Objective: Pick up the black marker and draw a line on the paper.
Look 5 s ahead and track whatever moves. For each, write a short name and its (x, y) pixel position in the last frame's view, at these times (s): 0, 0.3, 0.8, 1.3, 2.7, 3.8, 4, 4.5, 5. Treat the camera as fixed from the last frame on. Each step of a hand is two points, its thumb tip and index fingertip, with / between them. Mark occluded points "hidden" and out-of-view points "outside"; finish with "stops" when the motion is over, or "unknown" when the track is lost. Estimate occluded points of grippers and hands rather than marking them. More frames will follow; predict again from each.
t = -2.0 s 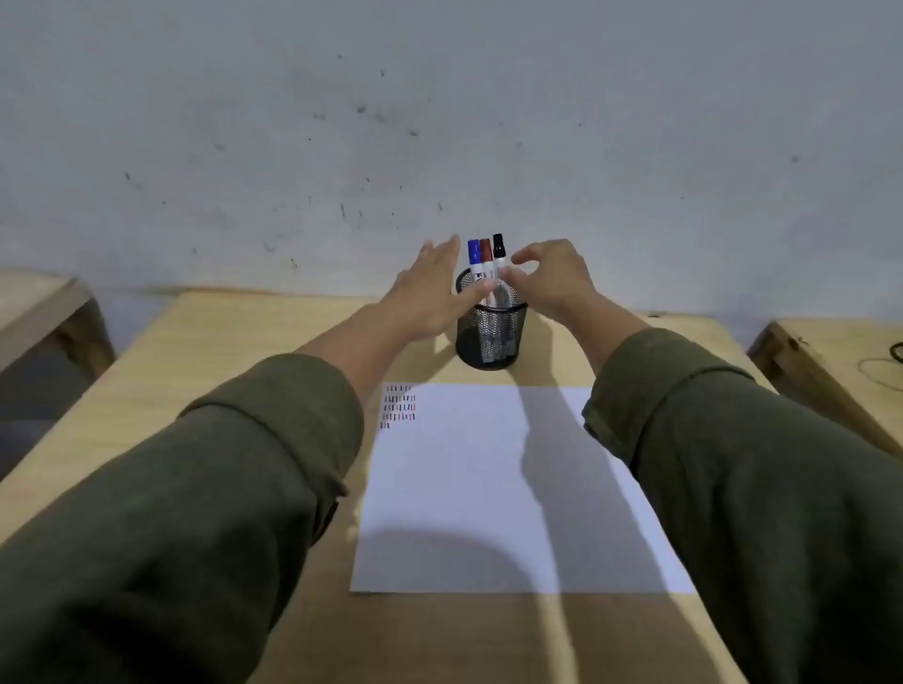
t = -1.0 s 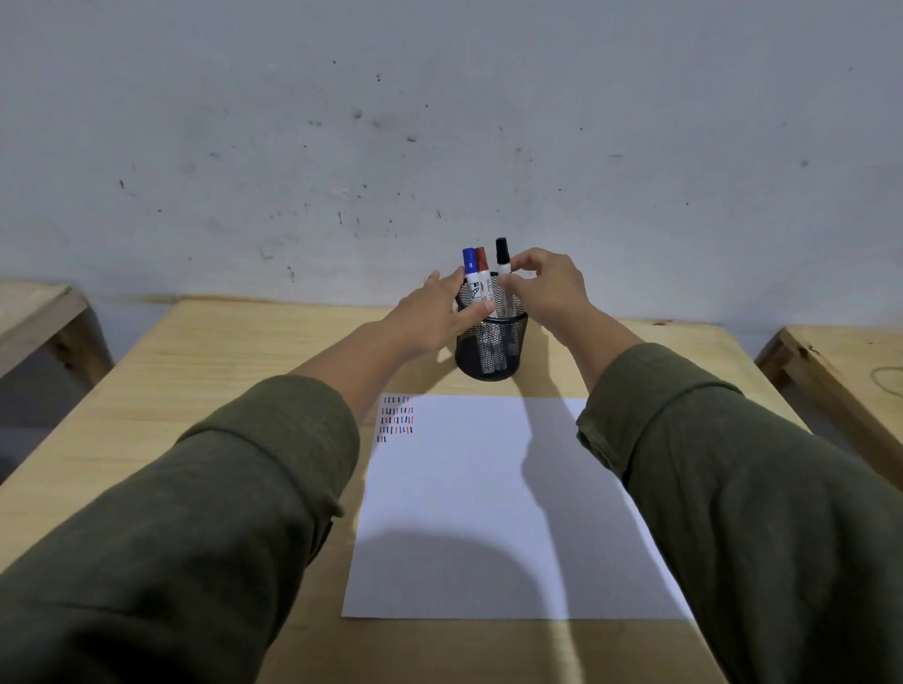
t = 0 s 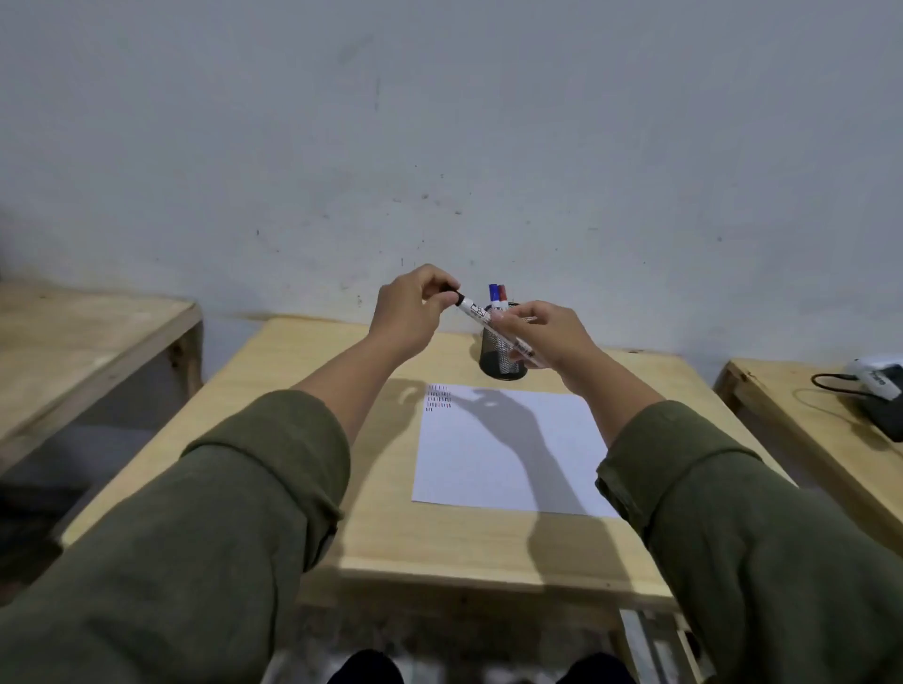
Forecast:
black marker: (494, 326) (498, 311) (509, 316) (505, 332) (498, 377) (487, 394) stops
black marker cap: (453, 296) (441, 316) (453, 324) (436, 348) (400, 386) stops
left hand: (452, 295)/(458, 290) (438, 315)/(442, 313) (446, 318)/(457, 319) (425, 335)/(441, 360) (432, 436)/(425, 409) (439, 450)/(432, 418) stops
right hand: (491, 315)/(499, 323) (506, 299)/(519, 297) (506, 301)/(502, 309) (499, 320)/(493, 325) (478, 370)/(477, 368) (464, 396)/(459, 388) (462, 399)/(457, 392) stops

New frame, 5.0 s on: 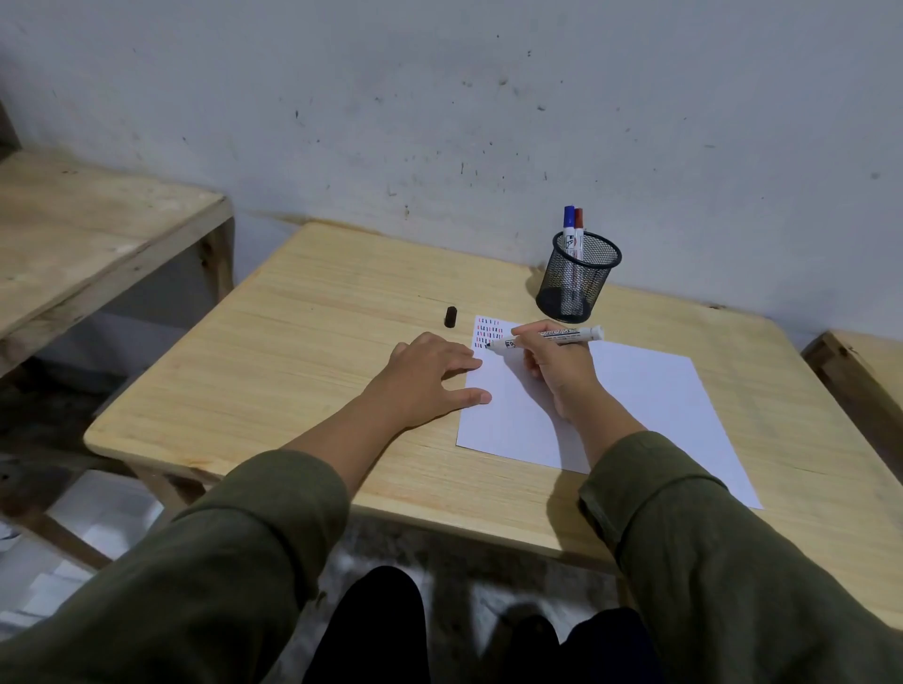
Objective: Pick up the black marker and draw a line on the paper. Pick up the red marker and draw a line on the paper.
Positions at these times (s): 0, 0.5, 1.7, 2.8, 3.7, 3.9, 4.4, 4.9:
black marker: (546, 338) (553, 337) (601, 272) (598, 262) (577, 273) (567, 261) (603, 213) (614, 193)
black marker cap: (450, 316) (452, 316) (514, 254) (530, 250) (544, 213) (540, 207) (602, 154) (637, 139)
left hand: (489, 393)/(480, 356) (451, 325)/(464, 298) (502, 264)/(512, 249) (518, 254)/(535, 245) (535, 210)/(552, 204) (541, 210)/(551, 192) (573, 204)/(569, 185) (583, 229)/(563, 206)
right hand: (517, 339)/(515, 338) (525, 334)/(523, 326) (567, 267)/(567, 252) (568, 257)/(563, 239) (571, 250)/(548, 231) (568, 260)/(560, 224) (599, 222)/(588, 198) (618, 167)/(614, 176)

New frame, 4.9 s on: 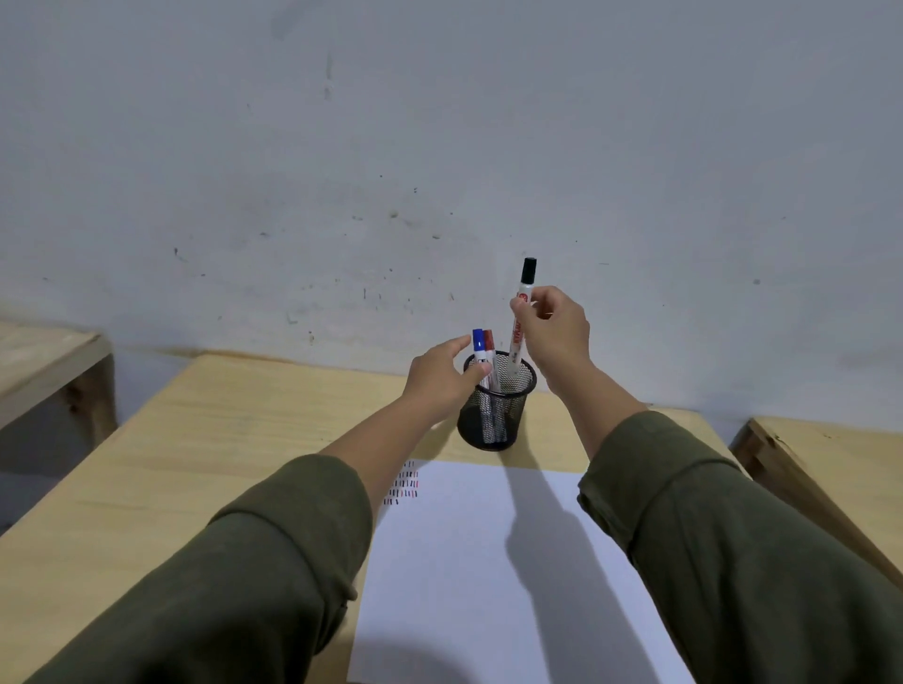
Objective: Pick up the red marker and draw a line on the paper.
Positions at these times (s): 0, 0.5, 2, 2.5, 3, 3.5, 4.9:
black marker: (521, 313) (511, 364) (492, 394) stops
red marker: (492, 377) (492, 377) (499, 375) (511, 340) (461, 390) (452, 419) (496, 496)
black marker cap: (529, 271) (517, 327) (488, 339) stops
red marker cap: (488, 340) (488, 340) (501, 343) (514, 286) (435, 308) (390, 394) (356, 453)
left hand: (490, 359)/(469, 331) (487, 368)/(474, 346) (487, 368)/(472, 345) (488, 291)/(483, 275) (425, 304)/(436, 293) (385, 389)/(390, 387) (364, 461)/(366, 455)
right hand: (517, 294)/(516, 301) (512, 351)/(507, 360) (493, 356)/(494, 331) (509, 305)/(541, 249) (446, 360)/(457, 317) (476, 361)/(503, 314) (464, 436)/(459, 434)

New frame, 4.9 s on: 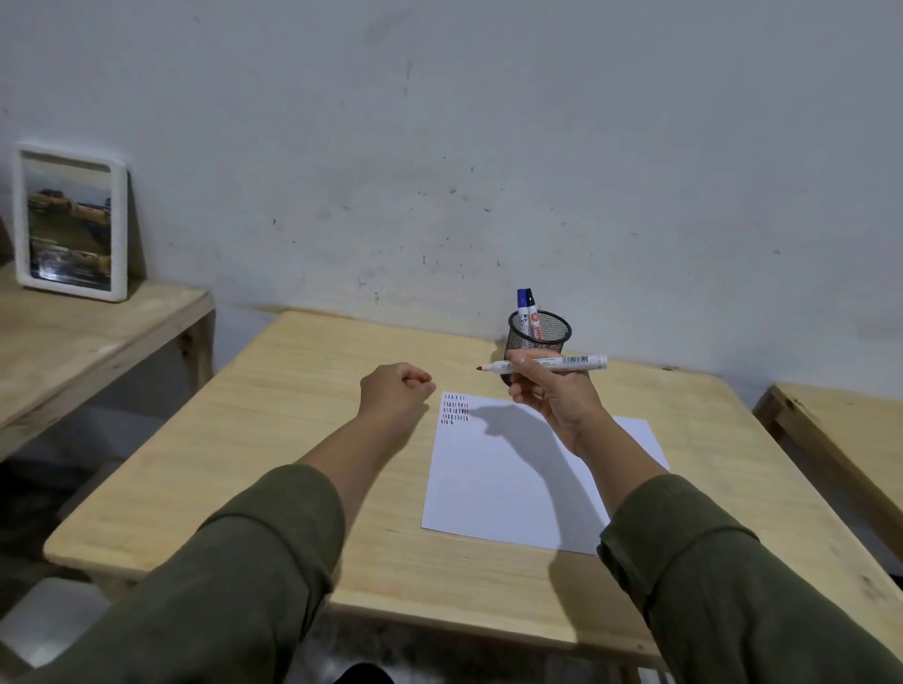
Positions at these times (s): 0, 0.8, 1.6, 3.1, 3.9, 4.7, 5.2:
red marker: (543, 365) (496, 413) (487, 420) (555, 357) (584, 324) (582, 329) (571, 334)
red marker cap: (422, 378) (426, 407) (426, 407) (456, 358) (498, 336) (492, 338) (503, 304)
left hand: (428, 384)/(429, 381) (447, 456)/(432, 415) (449, 458)/(440, 432) (443, 358)/(456, 348) (490, 327)/(504, 328) (485, 325)/(492, 330) (496, 298)/(494, 278)
right hand: (511, 359)/(507, 358) (484, 397)/(480, 394) (474, 413)/(472, 411) (514, 363)/(521, 355) (525, 336)/(523, 315) (507, 338)/(514, 294) (520, 337)/(514, 320)

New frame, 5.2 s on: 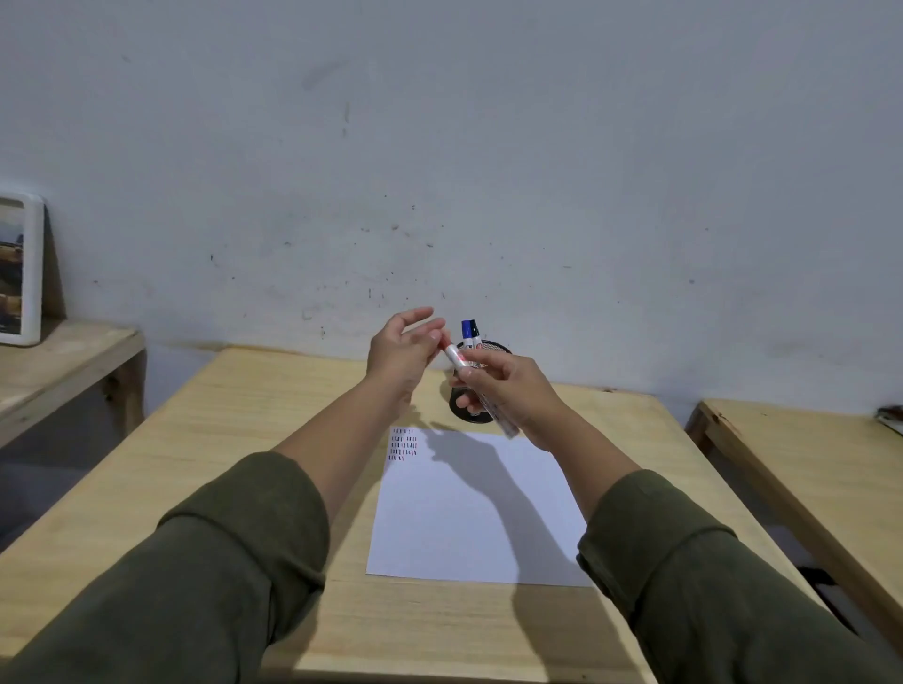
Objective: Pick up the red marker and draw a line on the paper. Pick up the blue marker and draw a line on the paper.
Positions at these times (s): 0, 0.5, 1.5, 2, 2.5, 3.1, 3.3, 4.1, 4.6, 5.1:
red marker: (478, 386) (507, 304) (485, 347) (486, 349) (477, 361) stops
blue marker: (470, 343) (470, 343) (470, 343) (470, 343) (469, 350) (479, 330) (476, 317) (416, 341) (471, 346) (478, 362)
red marker cap: (443, 340) (515, 266) (486, 322) (485, 325) (479, 326) (471, 326) stops
blue marker cap: (467, 329) (467, 329) (467, 329) (467, 329) (467, 330) (483, 310) (477, 291) (368, 333) (415, 355) (387, 375)
left hand: (437, 334)/(434, 314) (463, 345)/(443, 321) (479, 359)/(457, 334) (480, 360)/(456, 334) (480, 361)/(455, 335) (469, 327)/(458, 312) (476, 293)/(476, 282) (361, 327)/(366, 309) (407, 349)/(421, 348) (375, 362)/(392, 380)
right hand: (460, 372)/(455, 355) (499, 293)/(502, 293) (480, 337)/(480, 335) (484, 336)/(489, 335) (470, 338)/(463, 319) (477, 326)/(492, 294) (472, 309)/(490, 274) (430, 329)/(449, 317) (449, 331)/(451, 334) (455, 349)/(454, 334)

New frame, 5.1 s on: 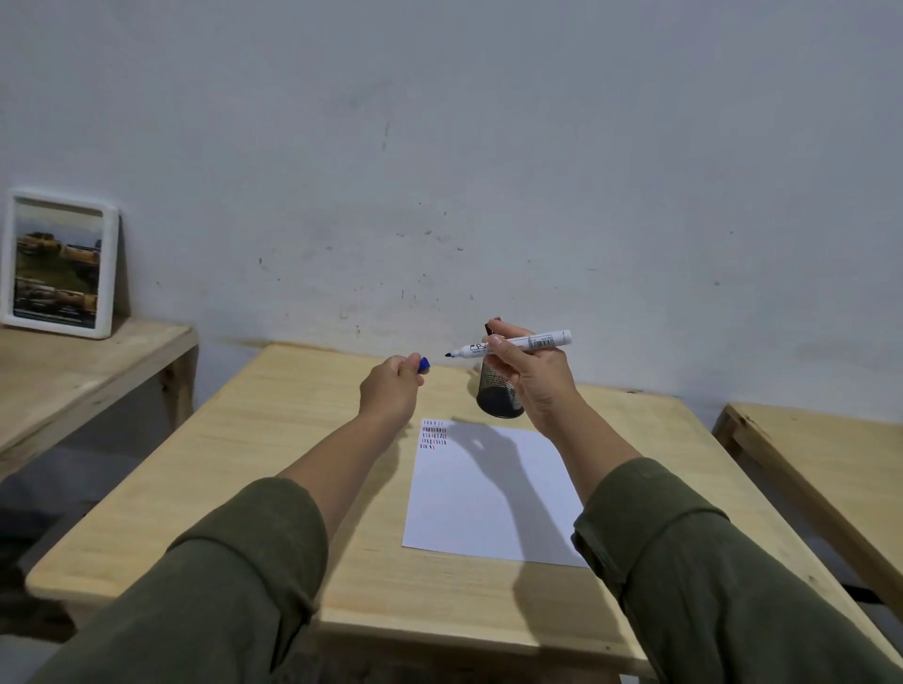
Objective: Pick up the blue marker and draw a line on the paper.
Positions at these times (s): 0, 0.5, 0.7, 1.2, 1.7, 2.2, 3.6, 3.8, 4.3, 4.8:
blue marker: (511, 346) (494, 409) (486, 423) (480, 430) (478, 440) (482, 439) (503, 402) (508, 393) (503, 389) (507, 382)
blue marker cap: (422, 365) (403, 433) (406, 443) (408, 446) (408, 446) (408, 446) (422, 386) (435, 379) (448, 380) (454, 387)
left hand: (411, 353)/(426, 371) (406, 438)/(407, 436) (411, 448)/(405, 441) (429, 466)/(401, 437) (429, 464)/(398, 436) (428, 465)/(397, 436) (409, 390)/(419, 378) (419, 384)/(429, 373) (433, 379)/(450, 370) (449, 382)/(460, 379)
right hand: (487, 341)/(485, 327) (472, 409)/(470, 394) (464, 423)/(460, 409) (456, 422)/(450, 426) (455, 441)/(451, 435) (458, 438)/(457, 438) (478, 396)/(479, 385) (481, 388)/(482, 384) (476, 387)/(478, 380) (474, 380)/(481, 387)

